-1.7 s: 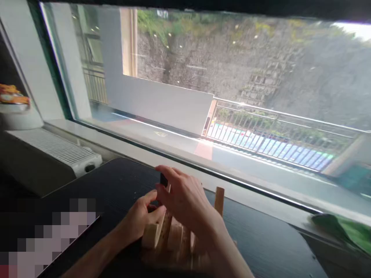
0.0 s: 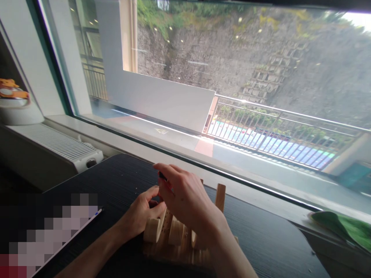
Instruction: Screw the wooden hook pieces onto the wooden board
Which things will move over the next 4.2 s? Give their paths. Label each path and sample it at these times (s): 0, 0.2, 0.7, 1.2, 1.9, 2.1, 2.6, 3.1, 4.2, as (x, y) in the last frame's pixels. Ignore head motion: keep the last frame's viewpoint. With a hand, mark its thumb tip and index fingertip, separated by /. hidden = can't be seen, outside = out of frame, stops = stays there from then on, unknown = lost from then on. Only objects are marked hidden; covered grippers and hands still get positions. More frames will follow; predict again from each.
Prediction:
small black-handled screwdriver: (161, 179) (164, 177) (166, 178) (169, 178) (170, 179) (169, 182) (172, 177) (164, 213) hidden
right hand: (163, 179)/(152, 167) (163, 178)/(155, 166) (167, 178)/(157, 166) (166, 174)/(164, 169) (166, 176)/(166, 173) (164, 180)/(159, 173) (170, 173)/(167, 172) (169, 194)/(166, 192) unknown

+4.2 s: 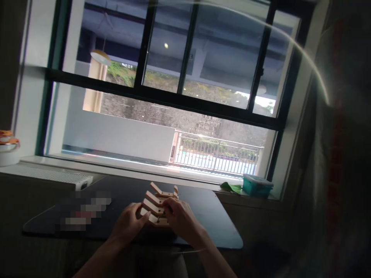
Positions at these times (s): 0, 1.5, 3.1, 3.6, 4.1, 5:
wooden board with hooks: (159, 206) (169, 202) (169, 199) (173, 196) (175, 196) (186, 209)
small black-handled screwdriver: hidden (175, 239) (174, 236) (177, 230) (170, 224) (179, 226)
left hand: (149, 210)/(146, 208) (162, 227)/(162, 222) (153, 230)/(152, 221) (162, 216)/(160, 203) (166, 225)/(170, 219) (177, 213)/(176, 205)
right hand: (167, 208)/(161, 207) (177, 249)/(172, 238) (176, 239)/(171, 232) (180, 235)/(178, 228) (167, 232)/(166, 219) (174, 223)/(176, 217)

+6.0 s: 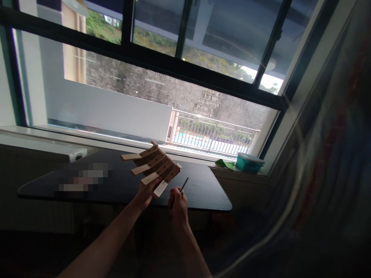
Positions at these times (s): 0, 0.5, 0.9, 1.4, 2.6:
wooden board with hooks: (155, 168) (148, 170) (147, 171) (150, 163) (163, 171)
small black-handled screwdriver: (170, 189) (181, 185) (178, 185) (183, 192) (172, 195)
left hand: (160, 178)/(160, 173) (154, 176)/(154, 169) (154, 176)/(152, 170) (155, 176)/(148, 167) (160, 185)/(155, 171)

